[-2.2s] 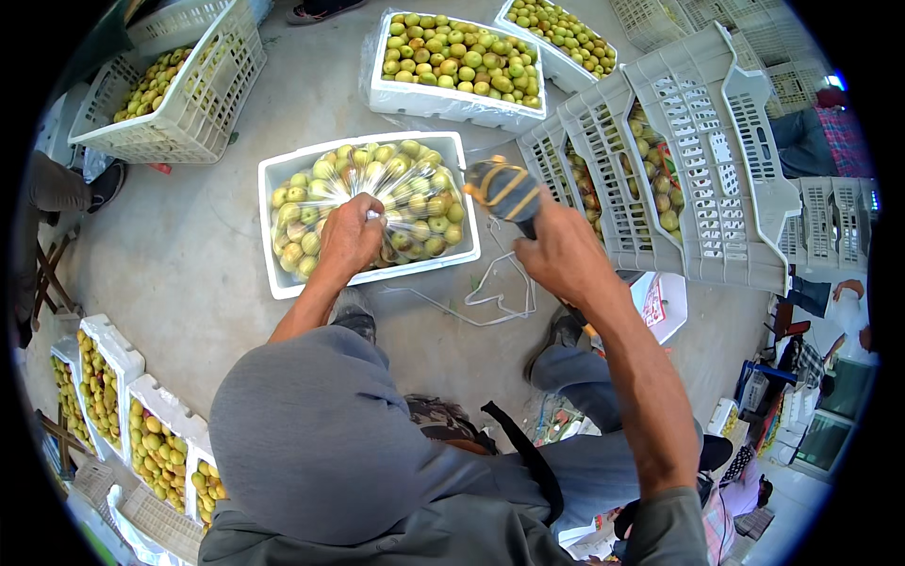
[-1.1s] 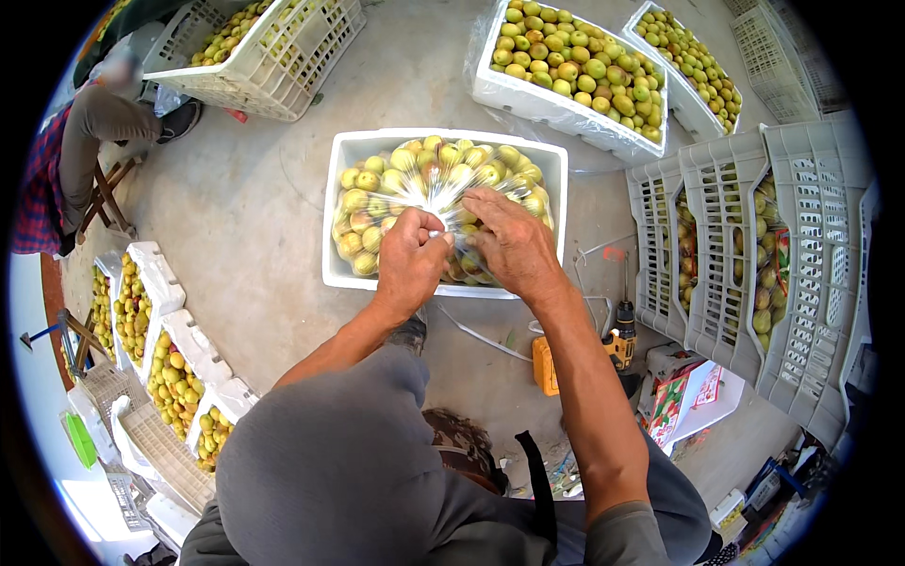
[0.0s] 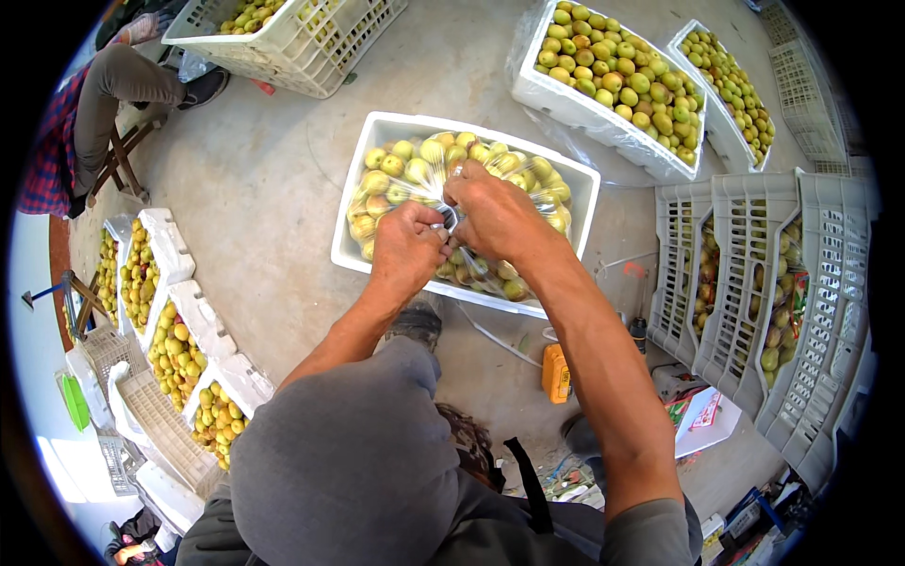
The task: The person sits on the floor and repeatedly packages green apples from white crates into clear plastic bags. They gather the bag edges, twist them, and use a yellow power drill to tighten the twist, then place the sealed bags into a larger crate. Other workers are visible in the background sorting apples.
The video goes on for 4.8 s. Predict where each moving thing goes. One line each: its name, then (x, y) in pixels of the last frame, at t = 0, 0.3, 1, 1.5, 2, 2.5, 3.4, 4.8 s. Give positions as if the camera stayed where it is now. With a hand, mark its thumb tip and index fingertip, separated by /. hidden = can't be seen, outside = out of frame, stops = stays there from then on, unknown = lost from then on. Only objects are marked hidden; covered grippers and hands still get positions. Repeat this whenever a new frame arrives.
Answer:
clear plastic bag of green apples: (460, 212) (463, 210) (464, 207) (484, 201) (480, 212) (486, 212) (570, 227) hidden
white foam box: (464, 215) (464, 215) (464, 215) (464, 215) (482, 216) (461, 208) (388, 160) (552, 232)
left hand: (446, 229)/(442, 223) (447, 220)/(441, 219) (445, 219)/(451, 211) (454, 198)/(459, 192) (458, 203)/(452, 197) (462, 185)/(447, 182) (536, 149)/(512, 129) unknown
right hand: (469, 226)/(462, 205) (465, 223)/(462, 204) (449, 228)/(463, 202) (465, 208)/(472, 202) (570, 300)/(594, 288) (553, 301)/(570, 286) (531, 295)/(557, 273) unknown

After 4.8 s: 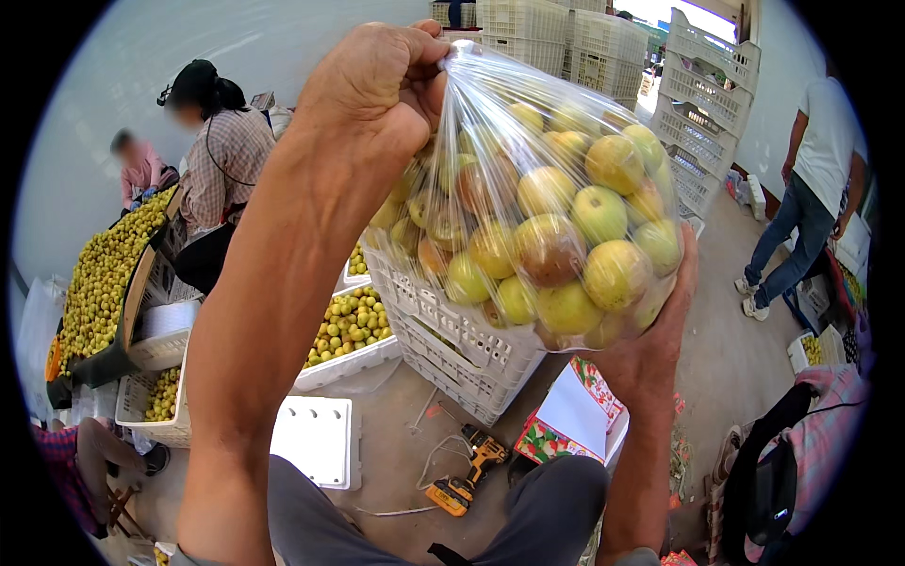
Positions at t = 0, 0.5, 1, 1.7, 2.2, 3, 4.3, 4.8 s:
clear plastic bag of green apples: (526, 212) (488, 230) (490, 250) (478, 268) (480, 264) (497, 252) stops
left hand: (440, 41)/(430, 29) (466, 149)/(464, 137) (469, 175)/(469, 163) (479, 219)/(474, 215) (484, 228)/(475, 226) (288, 471)/(286, 479) (275, 393)/(272, 377) (292, 388)/(293, 377)
right hand: (557, 326)/(680, 234) (541, 296)/(575, 242) (540, 295)/(552, 245) (513, 224)/(519, 221) (506, 250)/(527, 213) (356, 454)/(374, 435) (365, 403)/(366, 386) (380, 319)/(400, 317)

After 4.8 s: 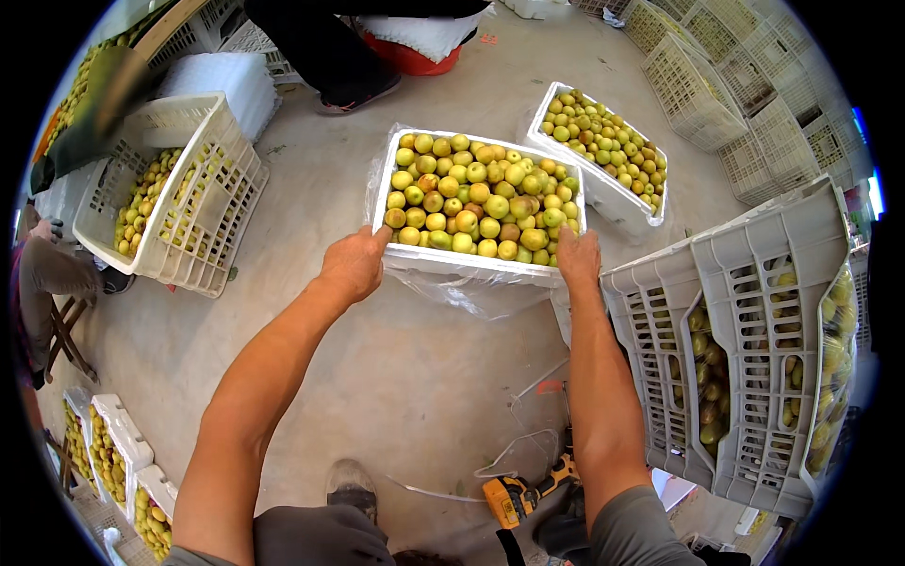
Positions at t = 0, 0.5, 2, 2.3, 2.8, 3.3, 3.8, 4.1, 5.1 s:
white foam box: (481, 207) (463, 216) (375, 401) (372, 405) (372, 405) (370, 400) (372, 395) (373, 388) (369, 410)
clear plastic bag of green apples: (482, 198) (463, 210) (374, 400) (370, 404) (370, 406) (368, 400) (370, 408) stops
left hand: (371, 257)/(381, 239) (353, 281)/(358, 266) (257, 347)/(265, 349) (229, 356)/(235, 362) (267, 439)/(270, 437) (280, 463)/(270, 435) (289, 469)/(282, 446) (296, 453)/(287, 436) (174, 432)/(171, 411)
right hand: (565, 226)/(584, 236) (537, 239)/(578, 235) (500, 368)/(493, 374) (533, 371)/(524, 377) (491, 459)/(488, 436) (469, 468)/(466, 467) (473, 454)/(469, 458) (458, 466)/(453, 467) (572, 454)/(592, 407)

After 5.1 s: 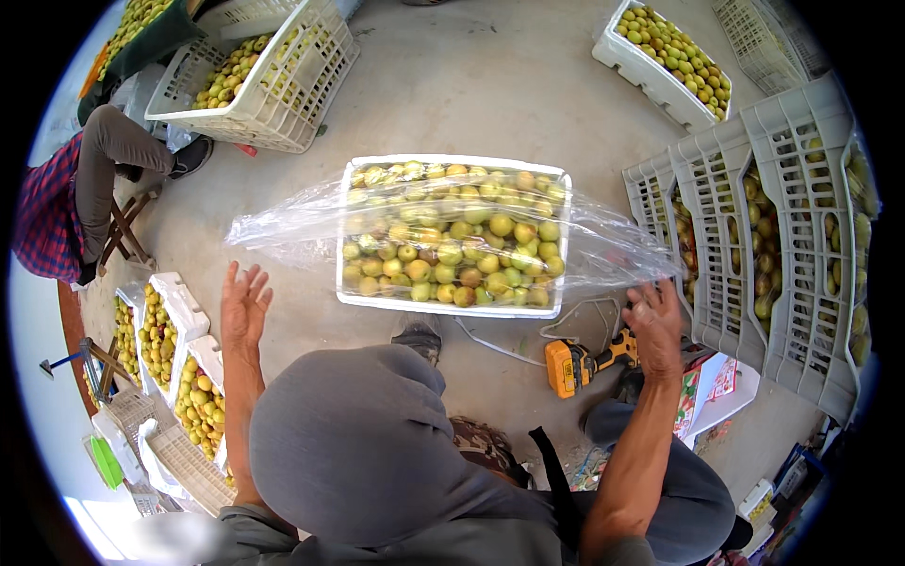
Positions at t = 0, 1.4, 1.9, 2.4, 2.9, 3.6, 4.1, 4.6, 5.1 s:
clear plastic bag of green apples: (452, 235) (444, 225) (440, 228) (441, 233) (437, 232) (439, 234) (422, 220) (455, 231) (486, 235)
left hand: (240, 274)/(238, 261) (289, 155)/(291, 155) (324, 230)/(336, 211) (396, 181)/(400, 182) (429, 151)/(425, 158) (481, 171)/(471, 158) (403, 249)/(445, 292) (422, 199)/(477, 219) (474, 225)/(457, 240)
right hand: (637, 297)/(654, 263) (611, 192)/(619, 215) (580, 261)/(569, 246) (499, 225)/(501, 218) (471, 211)/(474, 200) (434, 191)/(432, 171) (464, 155)/(447, 159) (442, 223)/(451, 231) (473, 327)/(490, 313)

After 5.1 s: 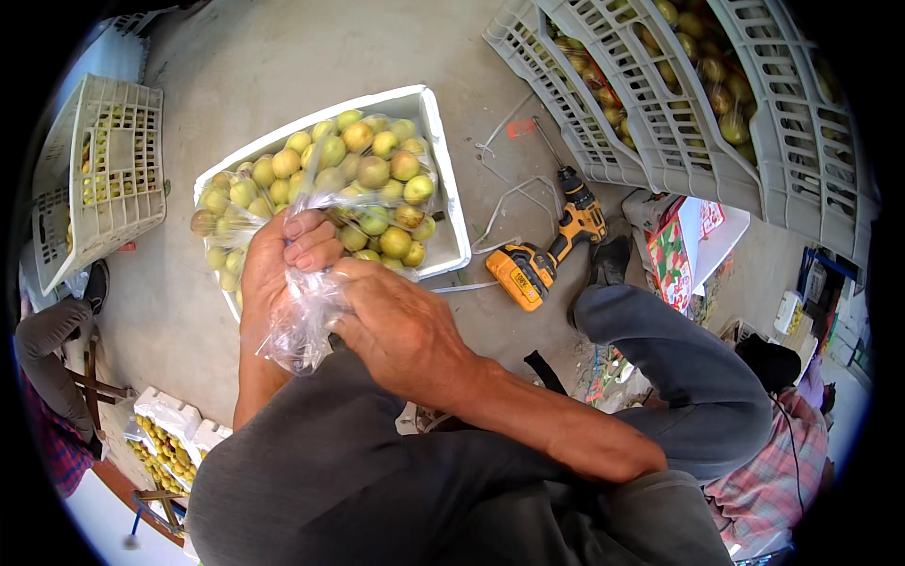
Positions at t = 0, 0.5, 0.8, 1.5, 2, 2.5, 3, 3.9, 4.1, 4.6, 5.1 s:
yellow and black power drill: (557, 246) (548, 239) (563, 240) (523, 427) (404, 409) (418, 450) (401, 459) (204, 285) (231, 250) (306, 250) (369, 278)
clear plastic bag of green apples: (325, 198) (321, 203) (312, 216) (302, 226) (292, 243) (286, 246) (275, 235) (281, 230) stops
left hand: (298, 201)/(286, 231) (295, 200)/(294, 213) (304, 212)/(307, 238) (266, 216)/(250, 215) (231, 223)/(239, 212) (246, 234)/(231, 165) (319, 203)/(318, 200) (329, 210)/(322, 195) (330, 213)/(326, 198) (326, 217)/(333, 199) (323, 223)/(328, 202)
right hand: (349, 320)/(356, 295) (535, 231)/(549, 234) (550, 233)/(561, 227) (502, 430)/(487, 385) (404, 405)/(372, 354) (429, 441)/(401, 408) (453, 482)/(405, 455) (381, 441)/(285, 257) (420, 416)/(319, 234) (467, 358)/(379, 215) (493, 384)/(406, 247)

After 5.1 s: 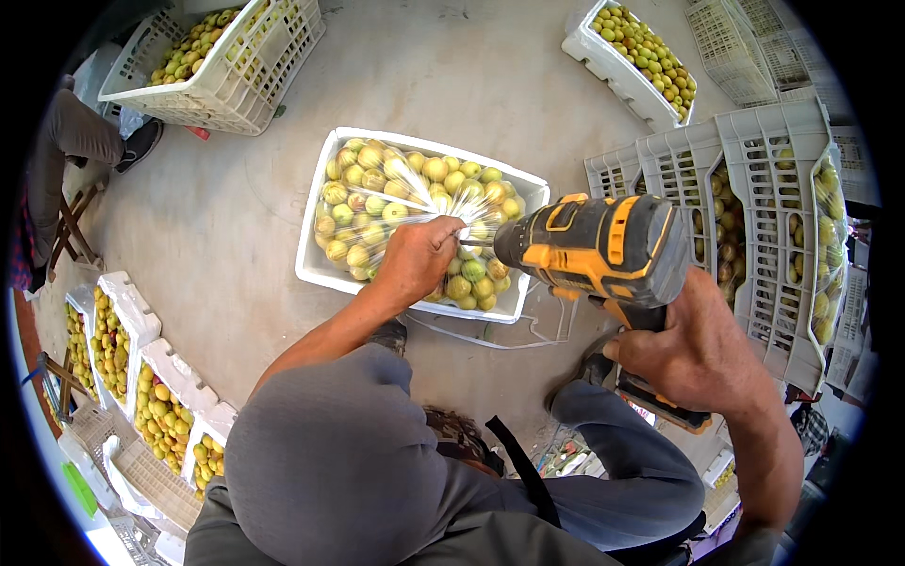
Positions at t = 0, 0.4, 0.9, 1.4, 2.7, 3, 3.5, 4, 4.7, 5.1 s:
yellow and black power drill: (619, 280) (626, 293) (613, 304) (595, 333) (557, 344) (552, 339) (575, 325) stops
clear plastic bag of green apples: (417, 222) (420, 222) (421, 223) (426, 225) (437, 229) (442, 226) (439, 222) (430, 220) stops
left hand: (453, 238)/(462, 225) (454, 238)/(461, 230) (452, 233)/(459, 222) (456, 228)/(456, 220) (438, 219)/(437, 215) (437, 223)/(439, 216) (444, 218)/(443, 213) (435, 223)/(443, 215) (430, 228)/(428, 226) (433, 230)/(439, 230)
right hand: (629, 347)/(610, 279) (619, 352)/(607, 290) (597, 354)/(588, 296) (570, 359)/(575, 311) (559, 331)/(560, 326) (550, 336)/(560, 328) (473, 262)/(472, 239) (457, 237)/(456, 221) (456, 228)/(458, 223) (452, 226)/(456, 218)

